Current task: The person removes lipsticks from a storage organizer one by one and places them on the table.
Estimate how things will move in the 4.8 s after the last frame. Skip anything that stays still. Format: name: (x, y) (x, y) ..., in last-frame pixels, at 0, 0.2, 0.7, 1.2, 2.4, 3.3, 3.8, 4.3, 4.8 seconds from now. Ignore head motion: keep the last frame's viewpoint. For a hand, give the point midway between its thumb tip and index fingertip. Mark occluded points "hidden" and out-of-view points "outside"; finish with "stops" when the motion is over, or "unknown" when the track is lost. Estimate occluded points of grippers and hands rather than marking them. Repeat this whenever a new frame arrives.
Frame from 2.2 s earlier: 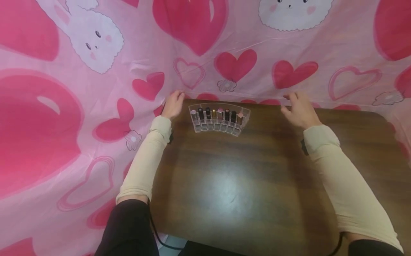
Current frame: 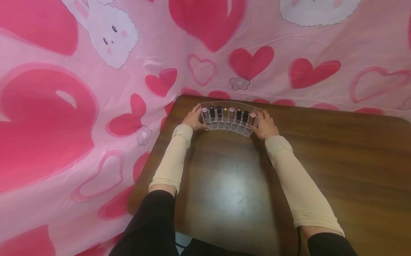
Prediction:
clear acrylic lipstick organizer: (230, 118) (230, 118) (231, 118) (230, 118) (233, 122) (237, 127) (238, 128) (241, 131) (244, 134)
rose-gold lipstick: (252, 118) (251, 118) (252, 118) (252, 119) (256, 122) (260, 127) (263, 129) (266, 133) (269, 135)
black square lipstick: (245, 117) (245, 117) (245, 116) (246, 116) (249, 120) (253, 124) (256, 127) (258, 130) (261, 132)
left hand: (205, 117) (205, 116) (204, 114) (205, 115) (208, 120) (211, 124) (214, 123) (217, 125) (219, 128)
right hand: (255, 119) (256, 118) (257, 119) (257, 119) (260, 123) (265, 127) (267, 128) (269, 130) (272, 133)

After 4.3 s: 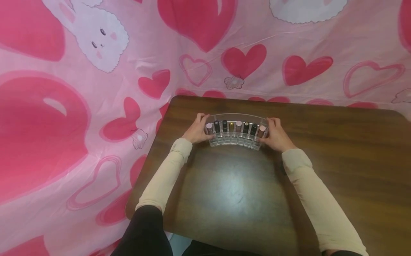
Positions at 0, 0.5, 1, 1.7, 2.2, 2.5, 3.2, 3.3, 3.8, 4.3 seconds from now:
clear acrylic lipstick organizer: (236, 131) (239, 133) (243, 135) (246, 138) (250, 141) (251, 143) (254, 148) stops
rose-gold lipstick: (261, 132) (264, 134) (269, 136) (274, 139) (277, 143) (279, 146) (283, 151) stops
black square lipstick: (254, 129) (256, 131) (261, 134) (265, 136) (269, 141) (271, 143) (273, 148) stops
left hand: (212, 125) (214, 128) (217, 130) (221, 132) (223, 135) (224, 137) (226, 142) stops
right hand: (264, 129) (267, 131) (272, 134) (276, 137) (280, 141) (282, 143) (285, 149) (285, 148) (285, 148) (282, 151)

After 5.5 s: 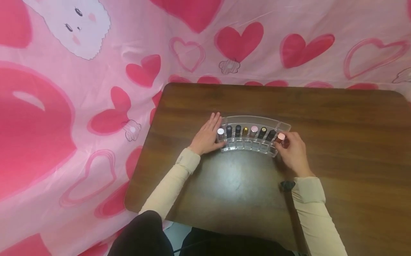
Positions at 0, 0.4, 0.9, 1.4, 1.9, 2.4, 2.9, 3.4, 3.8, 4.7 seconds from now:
rose-gold lipstick: (280, 139) (279, 139) (280, 139) (282, 138) (283, 138) (286, 136) (291, 136) (297, 135) (305, 136) (311, 137)
right hand: (279, 141) (279, 142) (279, 142) (281, 141) (282, 140) (285, 138) (288, 137) (294, 136) (303, 135) (309, 137)

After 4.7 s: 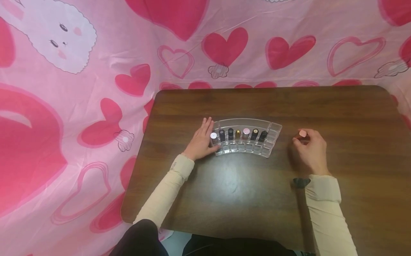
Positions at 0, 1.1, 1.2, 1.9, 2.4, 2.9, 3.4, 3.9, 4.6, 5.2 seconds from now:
right hand: (299, 136) (296, 134) (296, 134) (294, 132) (294, 133) (298, 123) (291, 119) (275, 129) (265, 136) (264, 136)

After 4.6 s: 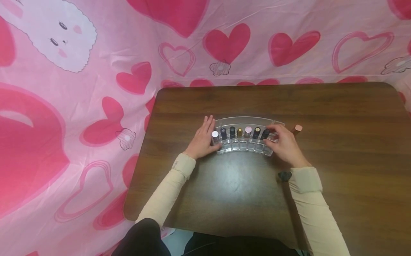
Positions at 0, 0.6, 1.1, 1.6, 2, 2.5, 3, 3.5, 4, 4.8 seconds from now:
black square lipstick: (265, 134) (265, 134) (266, 133) (265, 133) (266, 133) (266, 133) (267, 132) (268, 132) (270, 131) (273, 130)
right hand: (267, 135) (266, 135) (266, 135) (266, 134) (265, 134) (266, 133) (267, 133) (269, 131) (270, 131) (274, 129)

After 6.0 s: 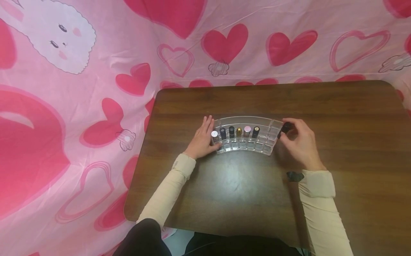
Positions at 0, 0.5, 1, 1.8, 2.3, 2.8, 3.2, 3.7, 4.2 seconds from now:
black square lipstick: (284, 129) (293, 129) (302, 129) (312, 132) (312, 134) stops
right hand: (286, 127) (295, 127) (303, 128) (315, 130) (316, 131) (314, 134) stops

